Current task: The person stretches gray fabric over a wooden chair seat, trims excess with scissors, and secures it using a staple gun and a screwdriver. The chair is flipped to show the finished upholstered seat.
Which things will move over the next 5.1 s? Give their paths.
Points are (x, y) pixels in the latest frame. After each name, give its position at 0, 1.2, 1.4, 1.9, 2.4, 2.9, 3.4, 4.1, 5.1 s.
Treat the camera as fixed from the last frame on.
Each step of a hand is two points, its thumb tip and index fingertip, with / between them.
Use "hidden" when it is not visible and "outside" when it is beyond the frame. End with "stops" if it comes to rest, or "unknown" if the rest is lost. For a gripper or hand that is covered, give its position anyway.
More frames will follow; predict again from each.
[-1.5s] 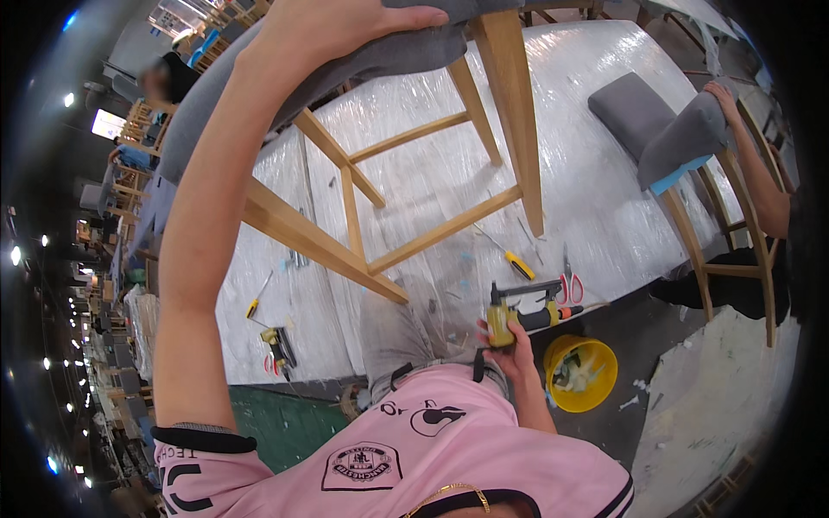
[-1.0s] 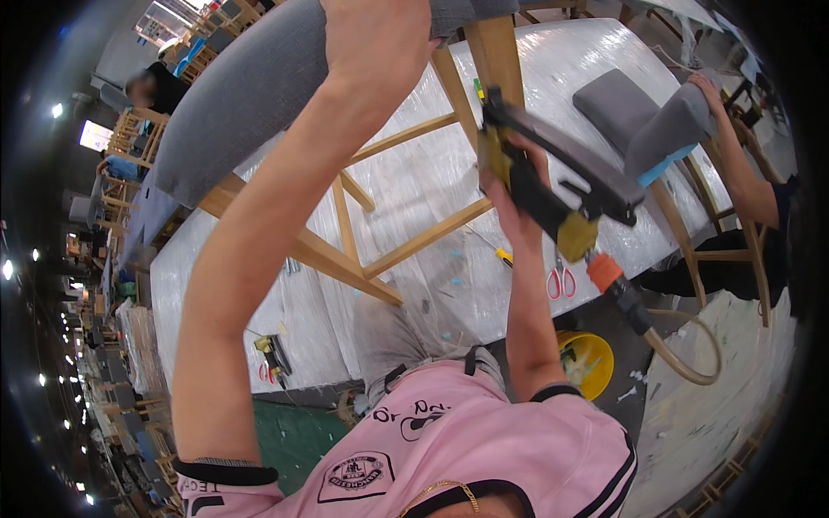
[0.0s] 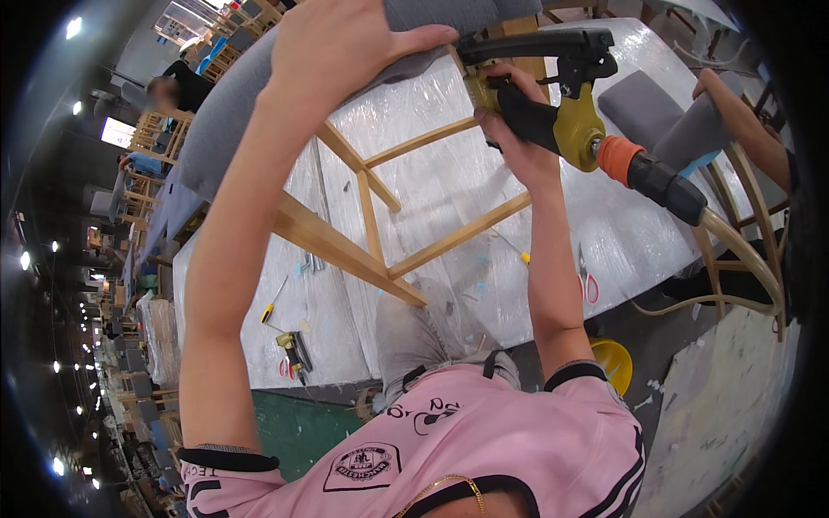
wooden chair with gray upholstery: (356, 84) (357, 82) (347, 76) (346, 84) (348, 87) (342, 89) (339, 91) (334, 101) (350, 46)
yellow and black pneumatic staple gun: (544, 97) (530, 127) (531, 101) (524, 127) (499, 138) (509, 159) (486, 136) (480, 160) (530, 320)
left hand: (447, 31)/outside (405, 39)/outside (389, 28)/outside (409, 51)/outside (411, 61)/outside (391, 59)/outside (401, 70)/outside (367, 49)/outside outside/(274, 12)
right hand: (479, 116)/(487, 74) (456, 144)/(465, 109) (462, 129)/(468, 94) (456, 142)/(465, 104) (442, 141)/(449, 105) (446, 161)/(453, 126) (433, 155)/(440, 120) (432, 169)/(436, 130) (519, 318)/(514, 320)

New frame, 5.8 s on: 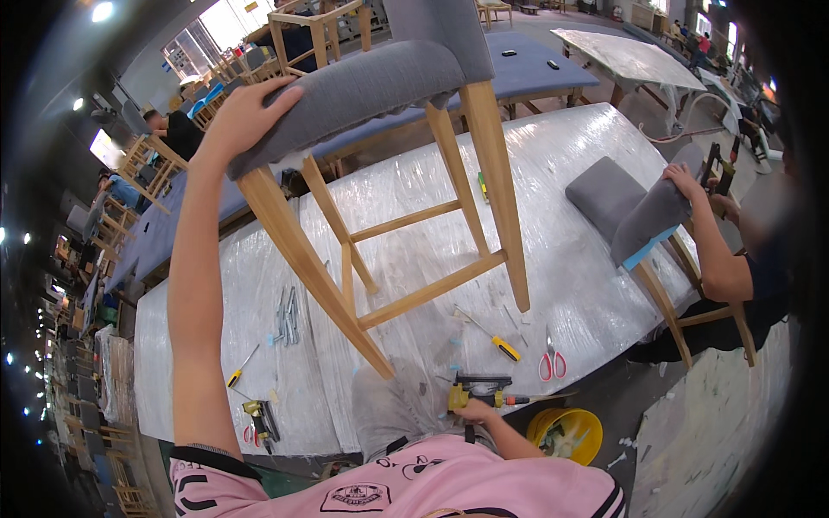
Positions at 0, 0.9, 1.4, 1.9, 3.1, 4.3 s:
wooden chair with gray upholstery: (369, 110) (363, 193) (316, 223) (338, 232) (371, 236) (346, 242)
left hand: (295, 91)/(288, 82) (279, 178)/(286, 149) (225, 243)/(211, 213) (218, 252)/(217, 232) (224, 267)/(215, 253) (238, 320)/(220, 283)
right hand: (452, 410)/(457, 410) (525, 28)/(588, 22) (380, 26)/outside (434, 275)/(491, 187) (445, 90)/(442, 82) (489, 121)/(474, 118)

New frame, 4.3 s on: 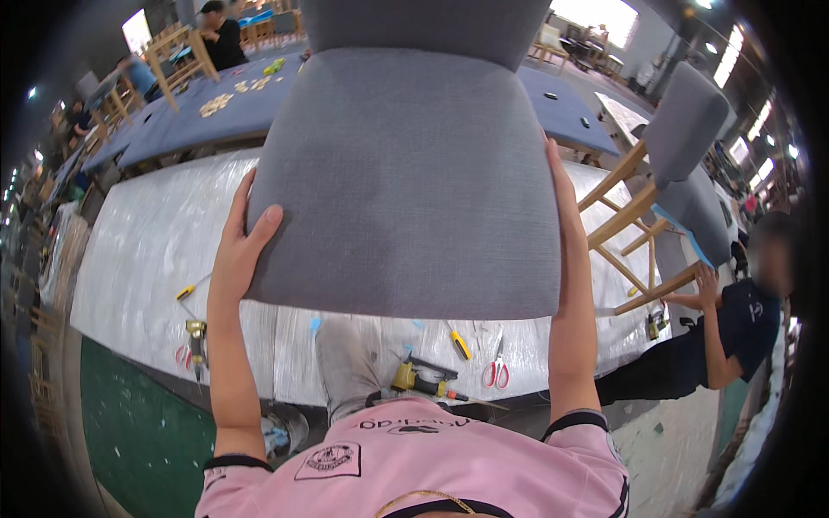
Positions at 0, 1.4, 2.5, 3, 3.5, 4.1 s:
wooden chair with gray upholstery: (408, 181) (408, 178) (338, 141) (328, 137) (347, 110) (329, 106)
left hand: (280, 208)/(258, 173) (260, 269)/(274, 249) (223, 164)/(240, 153) (214, 111)/(229, 118) (234, 87)/(245, 98) (224, 93)/(237, 108)
right hand: (553, 142)/(532, 136) (522, 278)/(511, 258) (304, 289)/(332, 256) (465, 150)/(444, 166) (480, 324)/(487, 322) (458, 349)/(465, 344)

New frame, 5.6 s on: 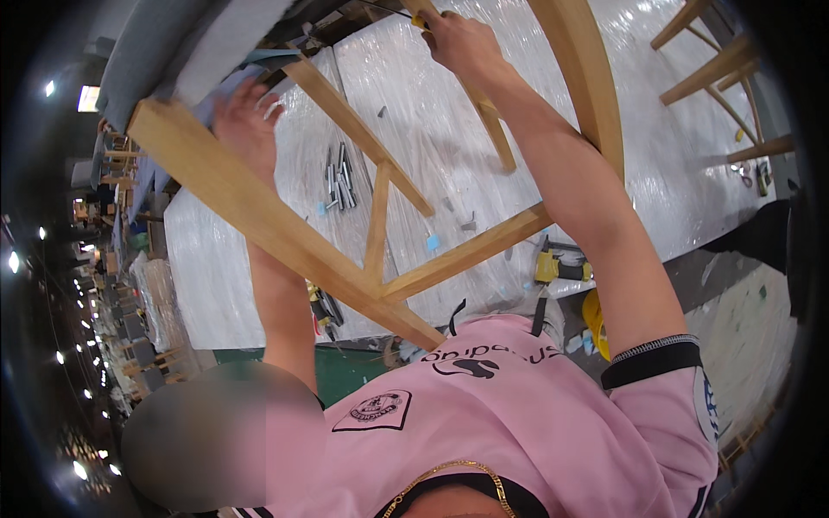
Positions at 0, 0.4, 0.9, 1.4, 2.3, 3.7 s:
screwdriver with yellow and black handle: (417, 21) (418, 13) (416, 12) (393, 9) (403, 9) (409, 23)
left hand: (219, 97)/(248, 77) (306, 9)/(311, 18) (291, 8)/(296, 8) (291, 8)/(290, 9) (295, 8)/(293, 8) (283, 22)/(288, 22)
right hand: (429, 37)/(429, 23) (429, 20)/(435, 10) (425, 21)/(430, 5) (395, 14)/(401, 5) (407, 13)/(412, 1) (407, 31)/(417, 21)

